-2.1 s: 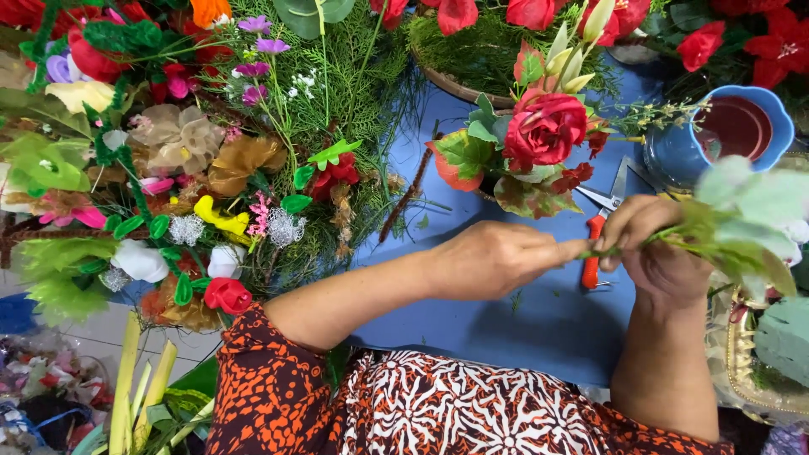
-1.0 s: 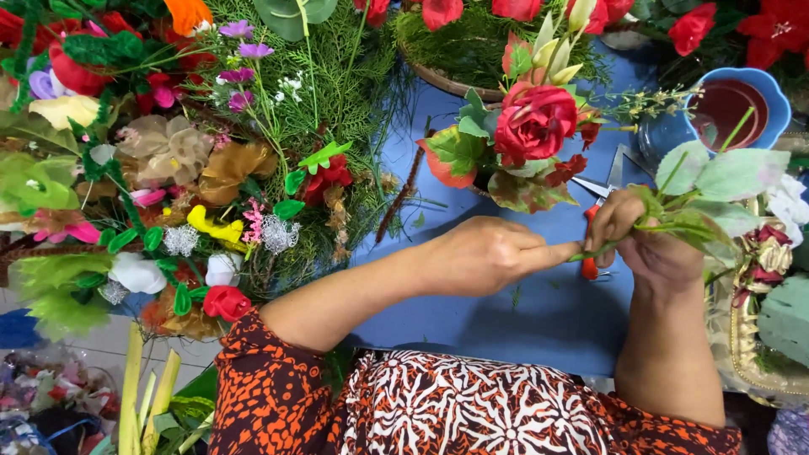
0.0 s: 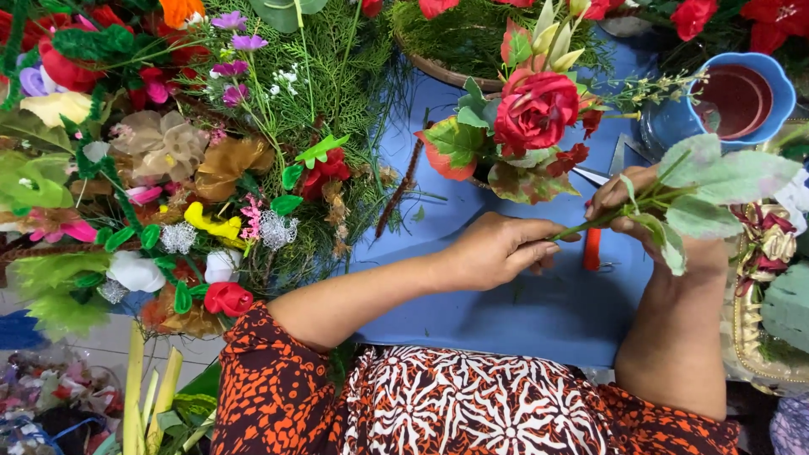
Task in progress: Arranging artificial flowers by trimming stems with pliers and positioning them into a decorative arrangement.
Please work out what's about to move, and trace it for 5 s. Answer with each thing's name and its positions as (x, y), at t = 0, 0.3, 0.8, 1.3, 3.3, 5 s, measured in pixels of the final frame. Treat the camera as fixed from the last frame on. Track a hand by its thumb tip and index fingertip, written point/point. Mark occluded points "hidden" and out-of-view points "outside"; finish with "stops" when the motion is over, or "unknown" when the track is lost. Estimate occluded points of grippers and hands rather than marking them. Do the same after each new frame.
pale green leaf sprig: (676, 198) (667, 193) (669, 200) (667, 191) (675, 173) (669, 170)
purple flower stem with bright green leaf: (249, 91) (249, 91) (249, 91) (249, 91) (249, 91) (231, 60)
large dark green leaf with stem: (293, 11) (293, 11) (293, 11) (293, 11) (293, 11) (320, 37)
white mesh flower with pipe-cleaner stem and leaves: (282, 212) (282, 212) (282, 212) (282, 212) (282, 212) (254, 212)
left hand: (555, 250)/(572, 236) (551, 256)/(572, 232) (546, 252)/(574, 231) (553, 266)/(547, 248) (217, 33)/outside (237, 146)/(213, 36)
right hand: (616, 226)/(607, 200) (614, 216)/(602, 206) (613, 217)/(603, 210) (618, 215)/(604, 204) (641, 199)/(634, 181) (632, 196)/(627, 175)

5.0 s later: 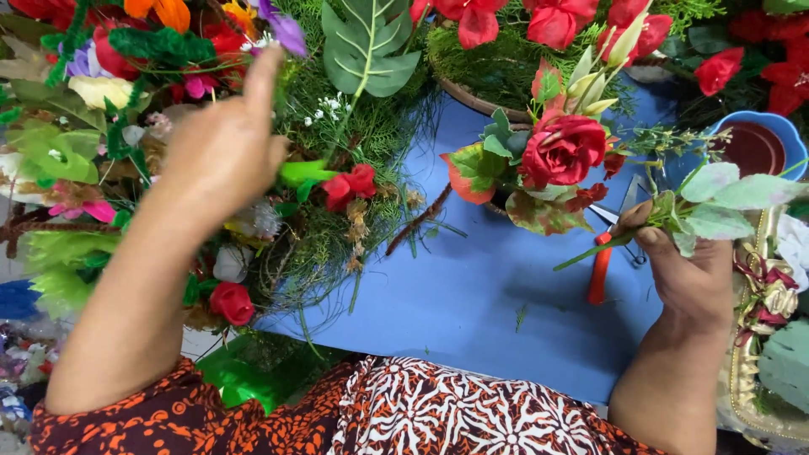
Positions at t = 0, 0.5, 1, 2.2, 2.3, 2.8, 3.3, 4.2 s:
pale green leaf sprig: (685, 212) (686, 213) (684, 211) (678, 202) (679, 202) (677, 203) (676, 203) (638, 185)
purple flower stem with bright green leaf: (281, 63) (178, 62) (244, 64) (213, 30) (162, 13) (43, 22) (159, 49) (348, 94)
large dark green leaf with stem: (367, 51) hidden hidden (277, 38) (251, 18) hidden hidden (275, 29)
white mesh flower with pipe-cleaner stem and leaves: (281, 209) (257, 118) (239, 118) (248, 113) (239, 104) (219, 64) (218, 74) (225, 90)
left hand: (274, 144)/(268, 39) (214, 32)/(183, 20) (220, 3)/(218, 1) (213, 52)/(217, 59) (190, 33)/(197, 39) (100, 1)/outside outside (363, 142)/(375, 143)
right hand: (646, 233)/(643, 213) (651, 233)/(645, 215) (649, 230)/(645, 214) (639, 220)/(633, 211) (640, 220)/(635, 210) (639, 221)/(638, 211) (638, 223)/(635, 211) (616, 211)/(618, 215)

